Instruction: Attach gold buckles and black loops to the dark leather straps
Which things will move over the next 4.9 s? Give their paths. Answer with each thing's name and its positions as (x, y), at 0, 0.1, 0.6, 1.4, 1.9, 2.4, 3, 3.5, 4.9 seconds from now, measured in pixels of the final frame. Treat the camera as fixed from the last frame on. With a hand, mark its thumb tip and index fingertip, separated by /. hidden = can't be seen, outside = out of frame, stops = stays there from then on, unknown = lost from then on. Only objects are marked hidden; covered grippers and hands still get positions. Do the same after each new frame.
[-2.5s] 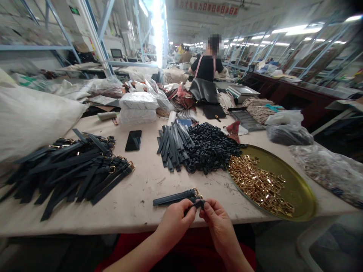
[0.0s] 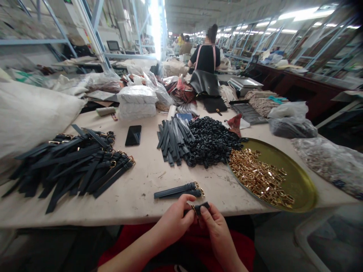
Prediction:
dark leather strap with gold buckle: (196, 210) (196, 212) (190, 217) (195, 225) (197, 231) (196, 232) (195, 235) stops
small black loop: (202, 207) (203, 211) (200, 221) (198, 226) (199, 231) (198, 233) stops
left hand: (193, 211)/(196, 201) (195, 212)/(195, 200) (198, 219)/(195, 218) (195, 229)/(198, 223) (196, 236)/(199, 239) (196, 238)/(190, 253) (194, 240)/(187, 257) (194, 244)/(191, 260) (193, 244)/(195, 253)
right hand: (205, 208)/(201, 214) (215, 206)/(204, 215) (201, 219)/(199, 224) (202, 224)/(203, 226) (203, 229)/(205, 234) (201, 232)/(202, 235) (200, 236)/(200, 236) (200, 235)/(201, 238) (198, 232)/(198, 230)

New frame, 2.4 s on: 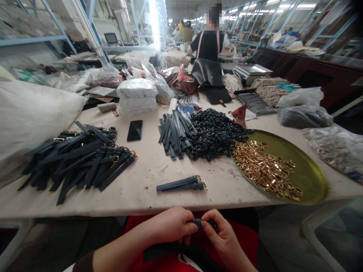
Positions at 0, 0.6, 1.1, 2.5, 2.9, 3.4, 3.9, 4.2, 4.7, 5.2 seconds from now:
dark leather strap with gold buckle: (196, 224) (195, 226) (194, 227) (194, 226) (196, 233) (194, 230) (197, 232) (198, 234) stops
small black loop: (199, 224) (198, 226) (197, 227) (196, 225) (198, 233) (195, 230) (198, 232) (202, 235) stops
left hand: (196, 230)/(191, 243) (195, 231)/(188, 247) (194, 235)/(191, 250) (194, 235)/(196, 243) (195, 235)/(188, 244) (191, 234)/(188, 245) (193, 233)/(187, 241) (197, 239)/(193, 241) (198, 244)/(196, 243) (199, 246)/(195, 248)
right hand: (202, 224)/(203, 226) (201, 227)/(201, 228) (201, 227)/(202, 229) (199, 223)/(200, 221) (203, 234)/(202, 237) (201, 233)/(199, 236) (204, 235)/(198, 227) (209, 241)/(201, 226) (209, 244)/(201, 223) (207, 238)/(201, 225)

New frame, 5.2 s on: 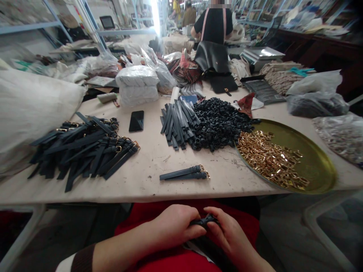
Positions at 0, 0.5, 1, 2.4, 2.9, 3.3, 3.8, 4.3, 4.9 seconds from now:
dark leather strap with gold buckle: (200, 222) (184, 248) (182, 214) hidden hidden hidden hidden hidden hidden
small black loop: (204, 221) (205, 229) (207, 216) hidden hidden hidden hidden hidden hidden
small bunch of buckled straps: (184, 173) (184, 173) (184, 173) (76, 146) hidden hidden hidden hidden hidden
dark leather strap: hidden hidden hidden hidden hidden (173, 151) (191, 166) (181, 158) (185, 158)
left hand: (201, 230)/(197, 232) (200, 229)/(198, 236) (206, 218)/(201, 228) (88, 137)/(84, 129) (164, 121)/(163, 117) (171, 137)/(176, 137) (195, 161)/(195, 160) (183, 155)/(182, 154) (183, 162)/(189, 159)
right hand: (209, 223)/(203, 212) (210, 229)/(206, 231) (209, 212)/(202, 211) unknown

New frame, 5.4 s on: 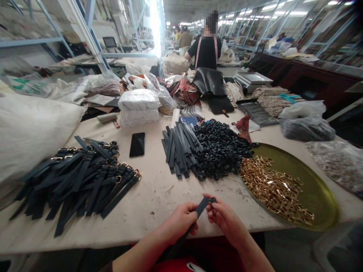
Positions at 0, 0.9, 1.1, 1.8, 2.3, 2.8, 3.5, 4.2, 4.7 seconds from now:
dark leather strap: (193, 218) (175, 220) (175, 220) (192, 207) (201, 212) (202, 200) (203, 202) (197, 201) (198, 205)
small black loop: (212, 200) (190, 191) (194, 193) (203, 200) (210, 207) hidden hidden hidden hidden
gold buckle: hidden hidden hidden hidden hidden (252, 179) (220, 202) (206, 207) (208, 212)
left hand: (201, 214)/(206, 213) (182, 204)/(184, 199) (182, 206)/(185, 200) (195, 208)/(195, 217) (201, 217)/(205, 214) (203, 202)/(202, 208) (218, 200)/(213, 202) (201, 208)/(199, 211) (200, 211)/(199, 215)
right hand: (211, 204)/(205, 195) (191, 193)/(186, 190) (194, 196)/(194, 192) (207, 199)/(205, 197) (209, 208)/(207, 206) (250, 182)/(248, 181) (227, 205)/(219, 205) (206, 207)/(206, 194) (204, 214)/(202, 203)

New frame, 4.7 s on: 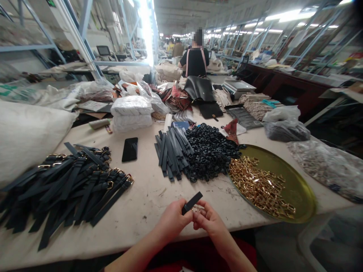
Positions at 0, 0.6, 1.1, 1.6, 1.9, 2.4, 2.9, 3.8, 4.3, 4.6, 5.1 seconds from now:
dark leather strap: (189, 206) (194, 212) (192, 214) (192, 215) (192, 219) (191, 207) (194, 201) (192, 209) (191, 213) (184, 216) (191, 216)
gold buckle: (198, 212) (194, 211) (191, 215) (192, 217) (191, 219) hidden hidden hidden (193, 213) (193, 214) (208, 211)
small black loop: hidden hidden hidden hidden hidden (216, 173) (210, 186) (197, 205) (198, 213) (196, 219) (196, 215)
left hand: (191, 212)/(190, 216) (193, 215)/(192, 224) (196, 214)/(193, 224) (194, 216)/(193, 226) (194, 223)/(189, 228) (194, 210)/(195, 215) (196, 201)/(195, 205) (197, 208)/(197, 218) (193, 214)/(193, 206) (193, 217)/(190, 210) (195, 221)/(196, 218)
right hand: (194, 213)/(193, 203) (198, 209)/(197, 206) (199, 210)/(196, 215) (198, 213)/(196, 217) (194, 217)/(197, 221) (216, 178)/(213, 177) (209, 188)/(212, 189) (200, 206)/(196, 204) (208, 206)/(199, 210) (198, 217)/(192, 218) (201, 209)/(204, 207)

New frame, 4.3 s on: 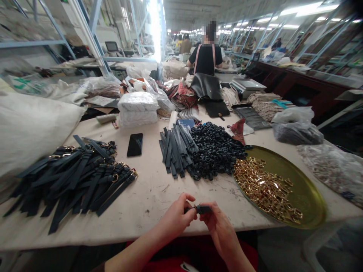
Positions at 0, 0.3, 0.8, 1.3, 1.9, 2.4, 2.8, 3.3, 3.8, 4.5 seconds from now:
dark leather strap: (194, 209) (187, 212) (194, 213) (198, 230) (196, 218) (188, 195) stops
gold buckle: (195, 209) (195, 211) (211, 209) hidden hidden hidden (209, 197) stops
small black loop: (201, 209) (198, 216) (199, 212) (199, 230) (198, 218) (199, 197) (204, 197) (204, 197) hidden hidden
dark leather strap: hidden hidden hidden hidden hidden hidden (173, 160) (194, 199) (199, 223) (198, 209)
small black loop: hidden hidden hidden hidden hidden hidden hidden hidden (211, 186) (213, 199)
left hand: (195, 211)/(195, 203) (194, 214)/(192, 206) (197, 218)/(198, 215) (198, 233)/(201, 231) (200, 224)/(201, 221) (169, 162)/(169, 156) (164, 168)/(160, 169) (184, 181)/(181, 182) (200, 204)/(201, 199) (201, 208)/(201, 205)
right hand: (211, 204)/(201, 208) (200, 214)/(194, 215) (203, 207)/(206, 205) (201, 228)/(201, 231) (201, 220)/(195, 217) (203, 195)/(202, 192) (217, 190)/(215, 185) (209, 178)/(209, 177) (212, 186)/(212, 186) (215, 201)/(214, 196)

